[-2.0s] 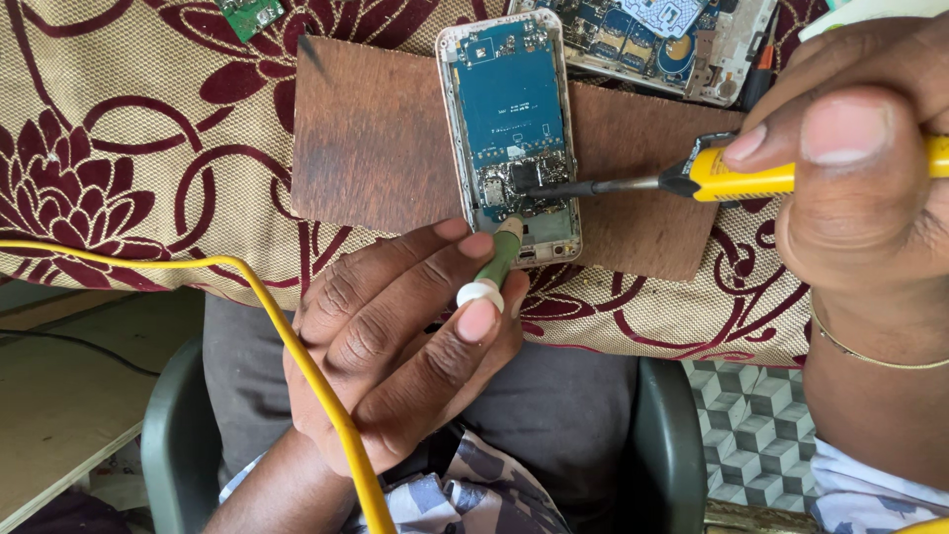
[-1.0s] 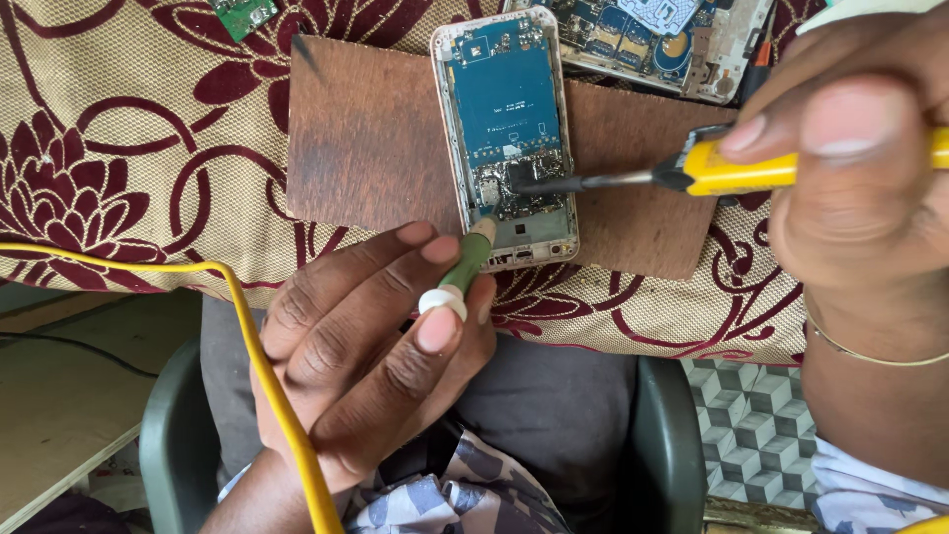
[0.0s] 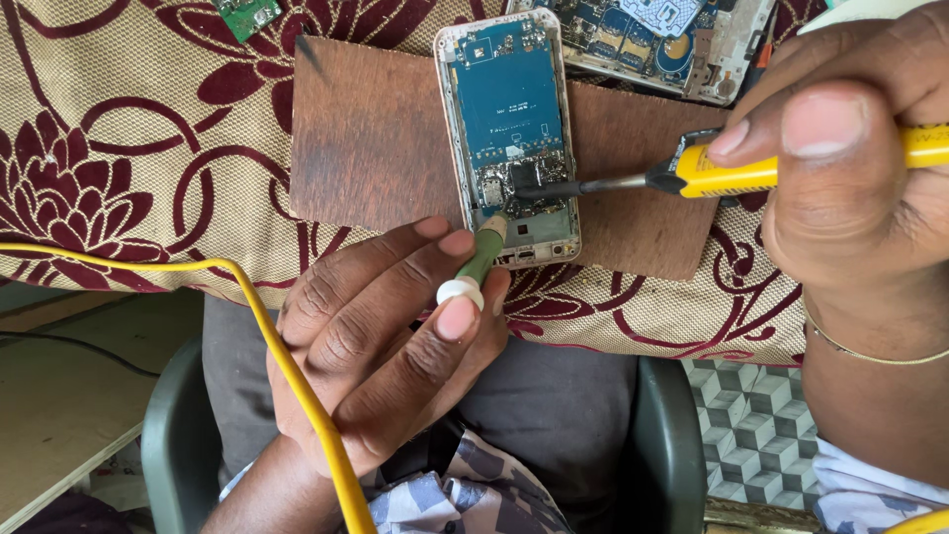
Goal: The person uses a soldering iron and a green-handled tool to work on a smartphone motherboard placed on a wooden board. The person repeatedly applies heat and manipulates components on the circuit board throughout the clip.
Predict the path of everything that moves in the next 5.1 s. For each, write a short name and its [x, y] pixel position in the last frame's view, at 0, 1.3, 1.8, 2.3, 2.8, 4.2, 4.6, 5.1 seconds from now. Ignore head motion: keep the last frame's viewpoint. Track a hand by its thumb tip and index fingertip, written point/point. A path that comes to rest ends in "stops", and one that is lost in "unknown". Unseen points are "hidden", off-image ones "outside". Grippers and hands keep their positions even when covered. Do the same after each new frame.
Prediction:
yellow soldering iron: [712, 174] [730, 185] [729, 179] [732, 176] [737, 179] [743, 172] [745, 177] [758, 180]
green-handled tool with white cap: [477, 261] [493, 275] [490, 274] [492, 272] [500, 273] [500, 272] [493, 275] [492, 278]
left hand: [499, 300]/[473, 289] [523, 289]/[484, 306] [524, 284]/[478, 308] [526, 286]/[480, 308] [529, 284]/[489, 306] [530, 286]/[487, 303] [521, 296]/[483, 307] [498, 298]/[456, 316]
right hand: [816, 122]/[774, 140] [834, 126]/[772, 156] [835, 123]/[771, 149] [842, 114]/[772, 150] [849, 116]/[801, 139] [869, 106]/[806, 135] [861, 101]/[795, 137] [837, 103]/[789, 146]

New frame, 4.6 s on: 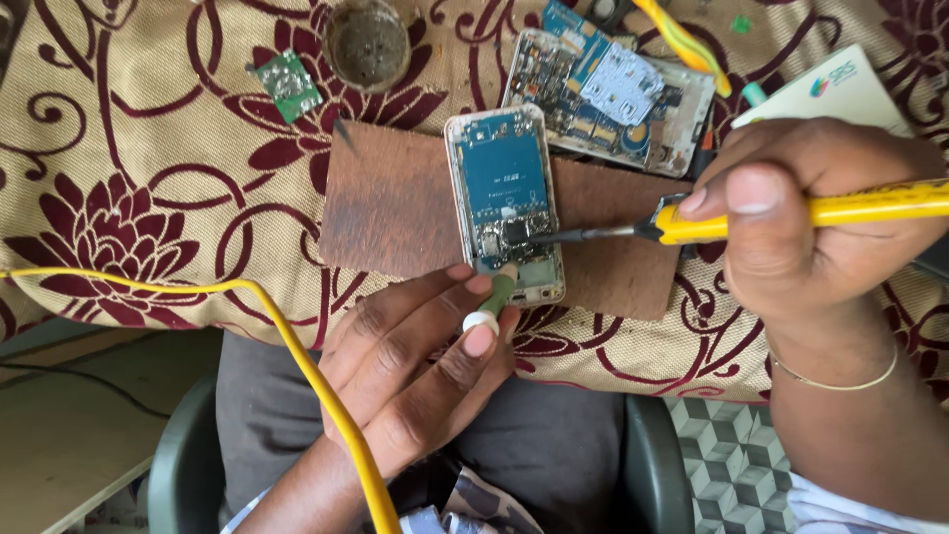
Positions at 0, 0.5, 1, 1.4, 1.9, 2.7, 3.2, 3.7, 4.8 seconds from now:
yellow soldering iron: [685, 225] [693, 227] [712, 225] [709, 214] [704, 217] [684, 220] stops
green-handled tool with white cap: [494, 300] [492, 305] [454, 315] [482, 299] [493, 305] [483, 299] stops
left hand: [516, 320]/[486, 320] [497, 325]/[464, 333] [455, 319]/[423, 324] [497, 300]/[454, 320] [504, 314]/[480, 325] [494, 302]/[467, 322] [494, 303]/[474, 317] [494, 304]/[470, 319] [501, 304]/[466, 322]
right hand: [749, 173]/[724, 197] [734, 174]/[718, 203] [762, 169]/[725, 200] [782, 174]/[731, 193] [773, 163]/[726, 186] [734, 179]/[701, 194] [714, 175]/[691, 194] [710, 178]/[687, 196] [720, 169]/[694, 190]

